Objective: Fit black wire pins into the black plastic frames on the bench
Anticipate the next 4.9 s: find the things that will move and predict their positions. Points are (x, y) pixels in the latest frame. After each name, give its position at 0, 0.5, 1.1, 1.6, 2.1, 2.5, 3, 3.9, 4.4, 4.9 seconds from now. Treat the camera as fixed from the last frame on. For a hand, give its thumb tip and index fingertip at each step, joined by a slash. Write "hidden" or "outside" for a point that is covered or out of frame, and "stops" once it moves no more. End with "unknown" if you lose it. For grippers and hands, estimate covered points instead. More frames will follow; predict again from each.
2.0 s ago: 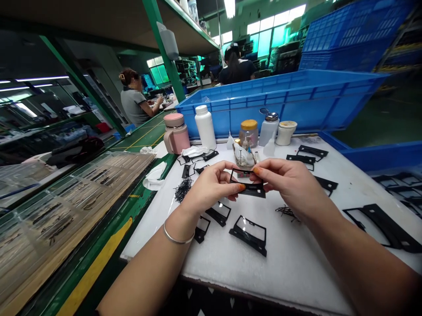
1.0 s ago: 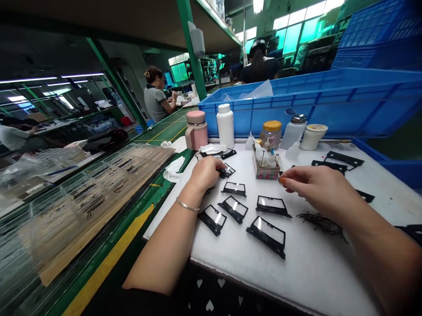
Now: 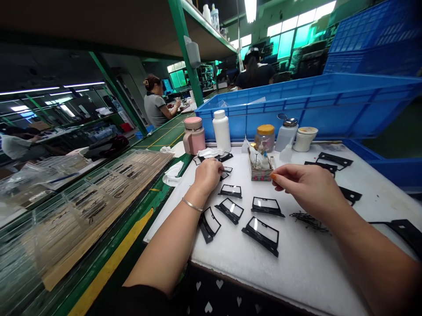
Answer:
black plastic frame with clear window: hidden (258, 169) (295, 148) (301, 147) (297, 147) (296, 148) (258, 172) (253, 175) (254, 178) (255, 179)
thin black wire pin: hidden hidden hidden hidden hidden hidden (264, 160) (260, 169) (258, 171) hidden
left hand: (218, 170)/(223, 170) (247, 173)/(249, 175) (299, 218)/(298, 216) (294, 208)/(299, 214) (294, 205)/(302, 212) (289, 195)/(298, 203) (241, 167)/(249, 163) (252, 181)/(256, 183) (250, 178)/(257, 181) (254, 181)/(256, 185)
right hand: (276, 176)/(272, 181) (269, 169)/(263, 182) (312, 151)/(304, 156) (315, 150)/(309, 161) (311, 151)/(306, 161) (307, 151)/(305, 165) (266, 169)/(263, 180) (261, 177)/(257, 179) (262, 178)/(259, 181) (262, 179)/(259, 182)

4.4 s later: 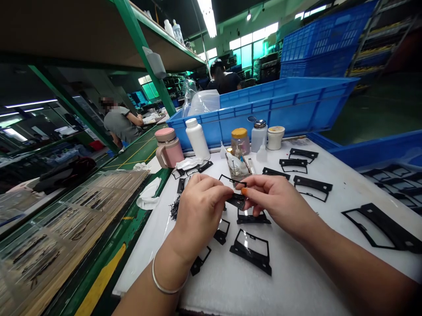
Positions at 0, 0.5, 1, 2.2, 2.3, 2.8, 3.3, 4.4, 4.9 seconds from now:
black plastic frame with clear window: (232, 190) (233, 191) (232, 189) (231, 190) (230, 191) (227, 192) (224, 188) stops
left hand: (228, 191)/(235, 193) (233, 194)/(235, 198) (230, 195)/(232, 199) (231, 193)/(235, 192) (229, 191)/(233, 184) (233, 191)/(224, 176) (230, 187)/(219, 175) (232, 189)/(222, 176) (232, 188)/(223, 178)
right hand: (240, 189)/(238, 192) (240, 189)/(238, 193) (237, 186)/(234, 192) (236, 196)/(236, 192) (236, 195)/(236, 190) (235, 197)/(235, 192) (235, 194)/(230, 199) (236, 192)/(238, 203) (237, 192)/(236, 199)

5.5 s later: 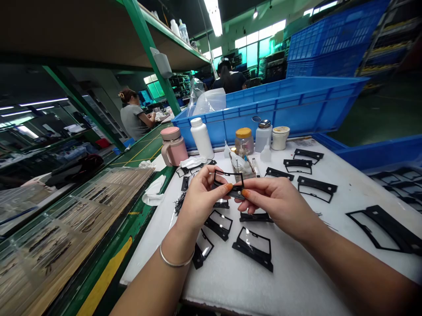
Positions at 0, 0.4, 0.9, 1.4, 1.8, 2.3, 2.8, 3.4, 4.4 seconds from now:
black plastic frame with clear window: (229, 185) (229, 186) (230, 187) (229, 185) (234, 185) (236, 186) (240, 183) (239, 185) (239, 186)
left hand: (233, 184)/(224, 174) (234, 187)/(223, 174) (235, 189)/(225, 177) (235, 186)/(225, 175) (236, 186)/(238, 186) (228, 184)/(230, 187) (230, 186)/(233, 190) stops
right hand: (241, 192)/(229, 187) (241, 192)/(229, 187) (244, 192)/(231, 189) (241, 188)/(233, 189) (242, 184)/(239, 194) (244, 184)/(242, 196) (246, 180)/(245, 185) (246, 183)/(240, 182) (246, 187)/(237, 184)

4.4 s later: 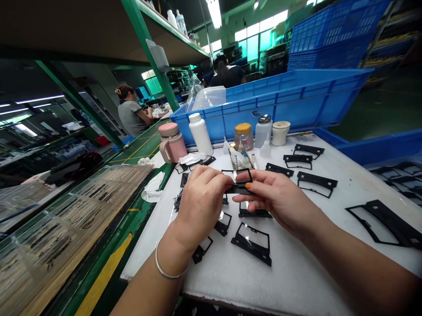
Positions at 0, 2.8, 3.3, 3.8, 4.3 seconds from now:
right hand: (244, 183)/(235, 179) (239, 187)/(243, 183) (242, 179)/(238, 182) (248, 177)/(240, 184) (252, 171)/(243, 179)

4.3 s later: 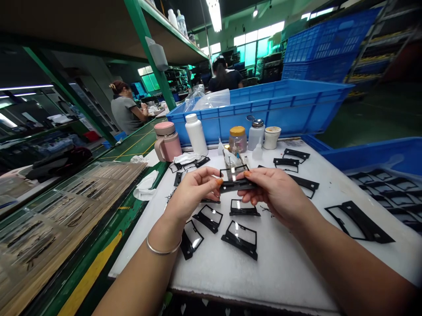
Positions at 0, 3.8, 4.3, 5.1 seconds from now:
black plastic frame with clear window: (235, 178) hidden hidden (227, 168)

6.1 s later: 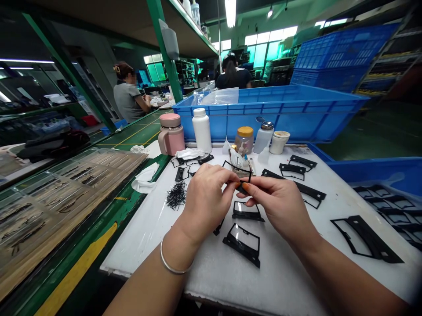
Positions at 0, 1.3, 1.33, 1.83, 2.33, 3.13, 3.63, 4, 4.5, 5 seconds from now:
black plastic frame with clear window: (237, 175) (233, 178) (233, 178) (234, 178) (235, 179) (238, 178) (147, 207) (151, 222) (157, 222) (162, 221)
left hand: (234, 181)/(238, 183) (233, 176)/(226, 162) (233, 177)/(226, 162) (234, 178)/(227, 163) (235, 177)/(227, 163) (235, 180)/(229, 164) (151, 205)/(149, 191) (153, 207)/(155, 199) (188, 195)/(191, 195) (191, 195)/(193, 197)
right hand: (244, 183)/(237, 182) (245, 184)/(237, 180) (245, 184)/(236, 180) (244, 185)/(236, 180) (246, 186)/(237, 180) (243, 185)/(244, 182) (246, 180)/(245, 179) (247, 181)/(247, 179) (292, 158)/(288, 155) (314, 197)/(307, 184)

